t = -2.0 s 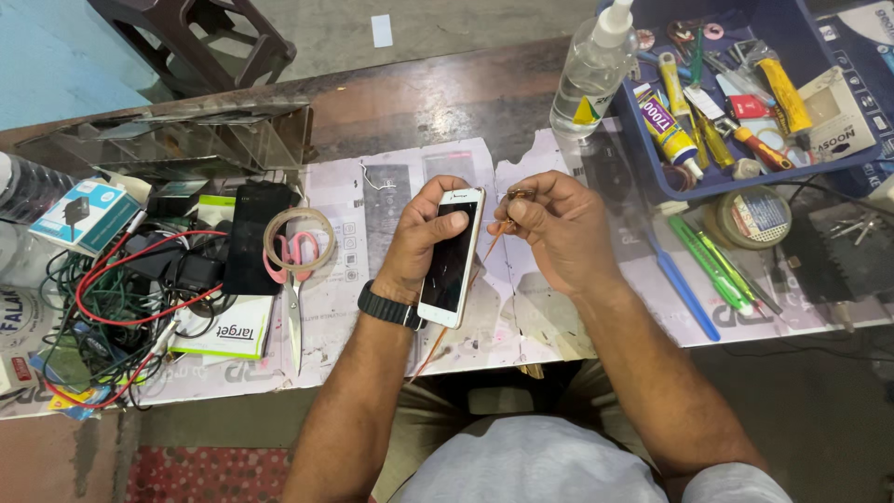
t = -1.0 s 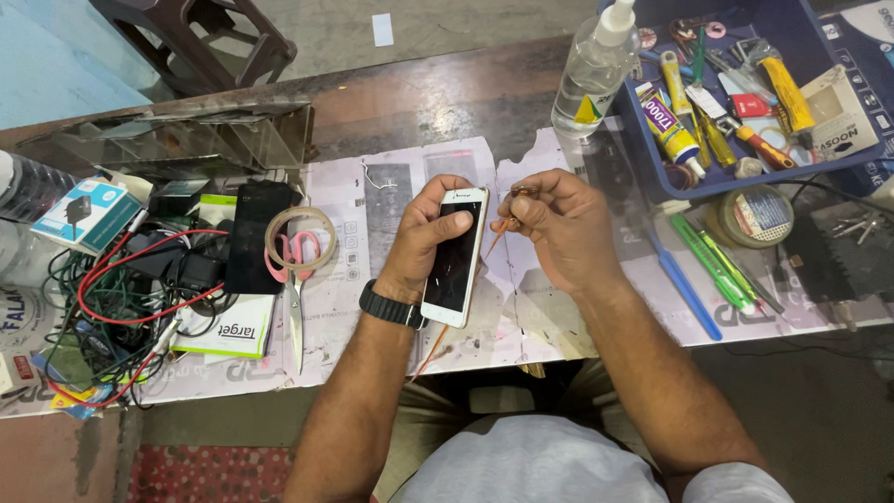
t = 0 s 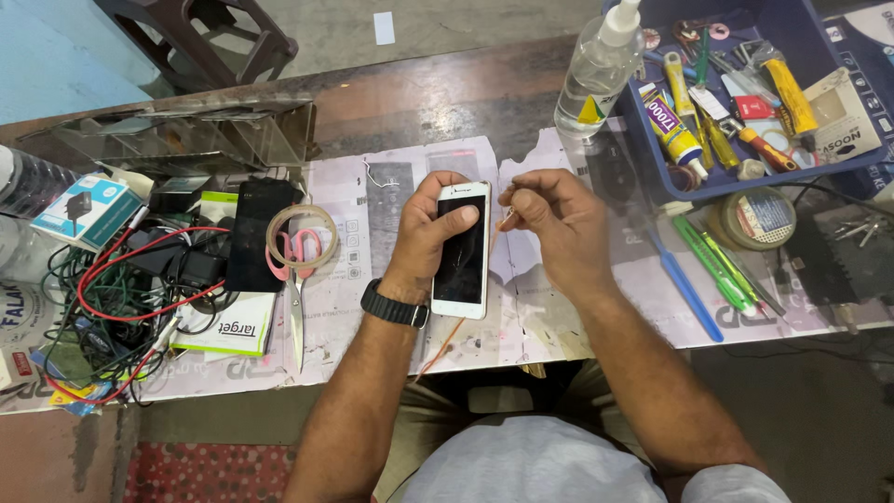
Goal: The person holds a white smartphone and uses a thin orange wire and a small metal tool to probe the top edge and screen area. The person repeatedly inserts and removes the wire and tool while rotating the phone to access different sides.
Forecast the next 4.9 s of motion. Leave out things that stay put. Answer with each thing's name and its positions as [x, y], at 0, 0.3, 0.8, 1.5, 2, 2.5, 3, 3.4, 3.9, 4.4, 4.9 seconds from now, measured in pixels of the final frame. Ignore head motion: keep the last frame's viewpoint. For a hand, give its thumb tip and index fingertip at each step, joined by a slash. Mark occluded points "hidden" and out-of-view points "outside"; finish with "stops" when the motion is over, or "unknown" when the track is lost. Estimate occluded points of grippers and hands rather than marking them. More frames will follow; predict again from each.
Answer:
thin orange wire: [458, 327] [476, 323] [493, 295] stops
right hand: [519, 199]/[516, 187] [509, 211]/[509, 188] [507, 209]/[509, 202] stops

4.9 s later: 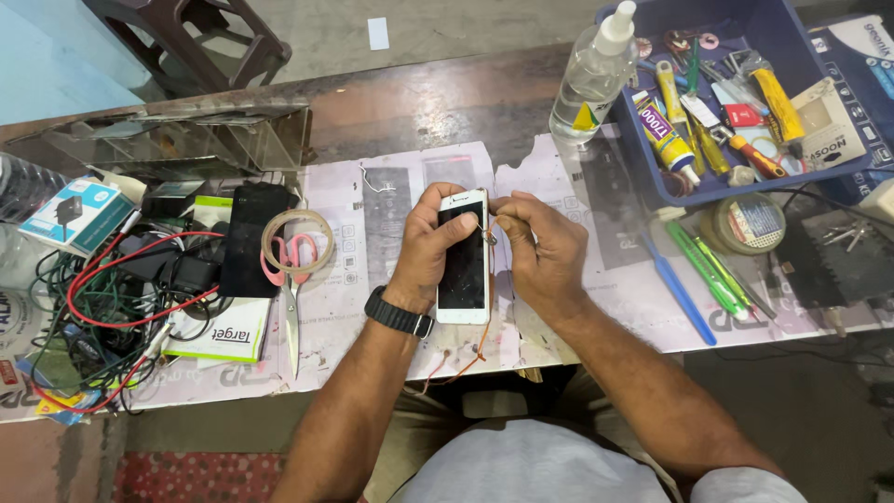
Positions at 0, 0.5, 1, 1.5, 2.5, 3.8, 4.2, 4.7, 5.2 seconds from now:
left hand: [472, 215]/[469, 201] [468, 215]/[466, 196] [457, 211]/[460, 190] [460, 218]/[467, 193] [467, 219]/[467, 195] [472, 225]/[468, 200] [467, 225]/[466, 199] [453, 215]/[451, 193] [460, 219]/[461, 196]
right hand: [498, 215]/[501, 208] [505, 213]/[509, 208] [505, 218]/[509, 210] [497, 229]/[505, 219] [498, 226]/[505, 217] [499, 228]/[505, 224] [501, 226]/[507, 218] [515, 207]/[508, 206] [519, 210]/[511, 208]

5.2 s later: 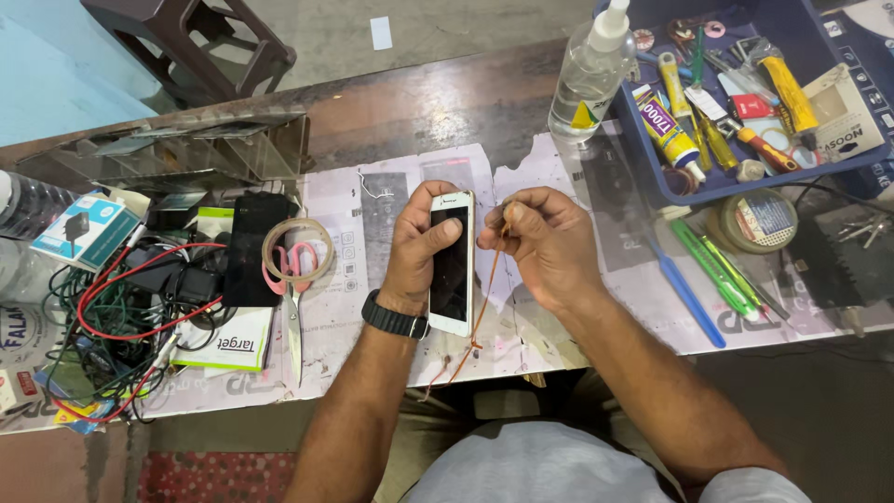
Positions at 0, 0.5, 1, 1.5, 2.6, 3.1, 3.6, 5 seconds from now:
white smartphone: [450, 263] [437, 275] [439, 284] [445, 280] [453, 277] [456, 248] [441, 246] [414, 237]
thin orange wire: [486, 300] [486, 305] [484, 310] [484, 310] [485, 315] [491, 308] hidden [758, 420]
left hand: [456, 222]/[458, 197] [437, 235]/[457, 201] [441, 249]/[462, 210] [456, 245]/[467, 208] [464, 245]/[470, 209] [467, 223]/[464, 184] [432, 195]/[428, 198] [415, 205]/[411, 187]
right hand: [517, 210]/[510, 208] [511, 235]/[510, 227] [507, 241]/[507, 232] [507, 243]/[507, 231] [498, 253]/[505, 242] [493, 241]/[504, 228] [553, 451]/[551, 436] [872, 502]/[862, 472]

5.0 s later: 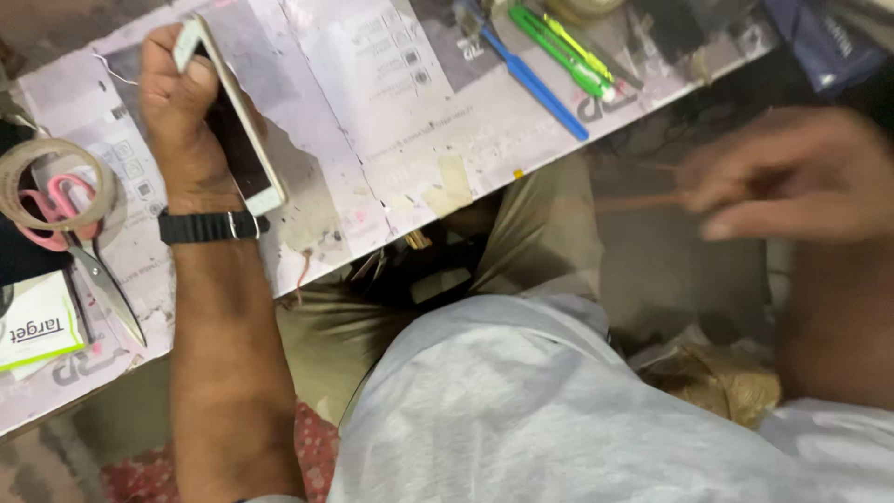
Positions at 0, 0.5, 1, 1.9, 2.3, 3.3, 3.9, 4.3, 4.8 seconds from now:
white smartphone: [230, 119] [249, 141] [215, 98] [247, 85] [251, 86] [250, 81] [273, 97] [312, 137] [315, 137]
thin orange wire: [636, 204] [566, 232] [383, 246] [377, 263] [386, 260] [392, 260] [336, 228] [376, 202] [412, 175]
slim metal tool: hidden hidden [335, 114] [343, 103] [354, 110] [347, 137] [274, 50] [250, 6] [263, 1]
left hand: [202, 69]/[200, 53] [217, 83]/[211, 58] [159, 35]/[167, 11] [220, 27]/[219, 13] [226, 25]/[224, 10] [220, 19]/[217, 1] [262, 37]/[247, 7] [331, 82]/[329, 34] [324, 68]/[325, 59]
right hand: [730, 235]/[720, 213] [571, 196]/[561, 158] [444, 151]/[415, 132] [398, 160]/[384, 129] [403, 154]/[394, 118] [396, 161]/[396, 136] [348, 68]/[336, 31] [330, 41]/[314, 4] [327, 49]/[322, 25]

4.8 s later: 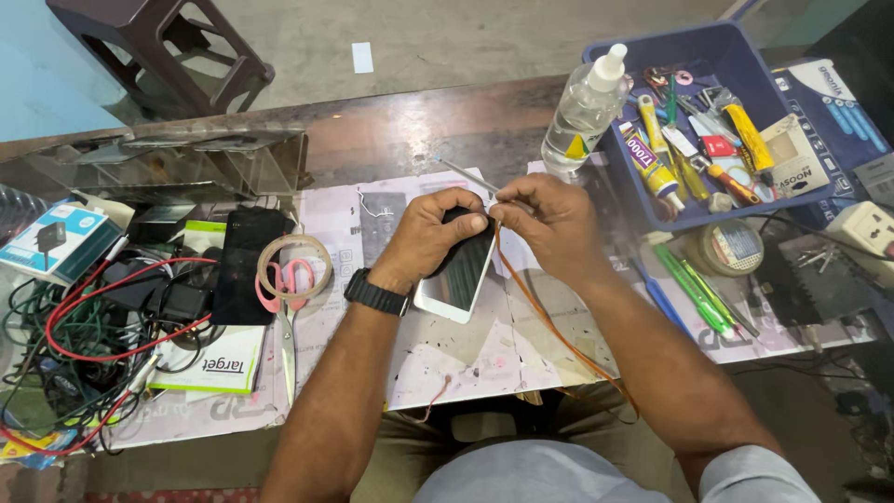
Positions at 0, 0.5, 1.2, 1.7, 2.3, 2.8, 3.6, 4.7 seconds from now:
white smartphone: [457, 265] [452, 262] [430, 245] [424, 224] [416, 212] [412, 205] [410, 205] [435, 243]
thin orange wire: [550, 327] [535, 321] [484, 315] [483, 316] [529, 252] [514, 343] [512, 280] [533, 314]
slim metal tool: [478, 180] [482, 178] [547, 202] [539, 199] [530, 37] [473, 95] [559, 33] [500, 200]
left hand: [484, 222]/[485, 216] [482, 222]/[480, 215] [450, 212]/[446, 199] [433, 188]/[422, 175] [416, 174]/[405, 161] [413, 165]/[403, 156] [410, 167]/[402, 157] [441, 206]/[457, 181]
right hand: [497, 214]/[501, 199] [502, 222]/[498, 193] [526, 212]/[532, 197] [520, 201]/[527, 197] [569, 33]/[589, 21] [533, 52]/[540, 33] [546, 46]/[542, 19] [496, 207]/[495, 195]

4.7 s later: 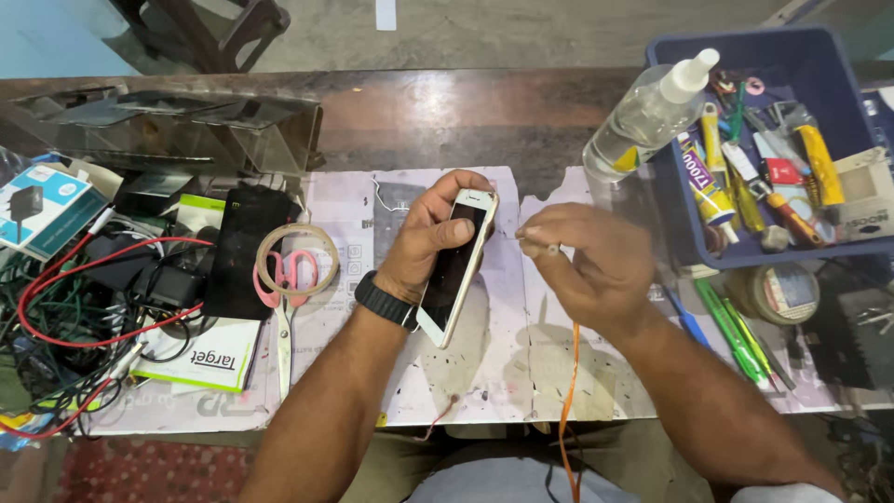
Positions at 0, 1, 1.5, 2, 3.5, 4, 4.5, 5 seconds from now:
white smartphone: [455, 265] [460, 268] [466, 259] [467, 258] [460, 246] [451, 255] [452, 255] [443, 253]
thin orange wire: [570, 398] [576, 404] [557, 408] [546, 405] [556, 391] [563, 393] [565, 391] [591, 389]
slim metal tool: [545, 247] [531, 239] [532, 229] [533, 222] [535, 212] [526, 226] [526, 222] [536, 214]
left hand: [467, 227]/[488, 189] [476, 229]/[487, 191] [484, 218]/[483, 185] [485, 217]/[481, 188] [480, 210]/[461, 176] [477, 212]/[470, 194] [477, 214]/[469, 196] [467, 209]/[465, 193]
right hand: [534, 239]/[536, 228] [522, 242]/[525, 229] [521, 225]/[525, 217] [521, 224]/[526, 216] [516, 211]/[508, 204] [514, 226]/[512, 223] [516, 222]/[509, 224] [522, 212]/[518, 216]

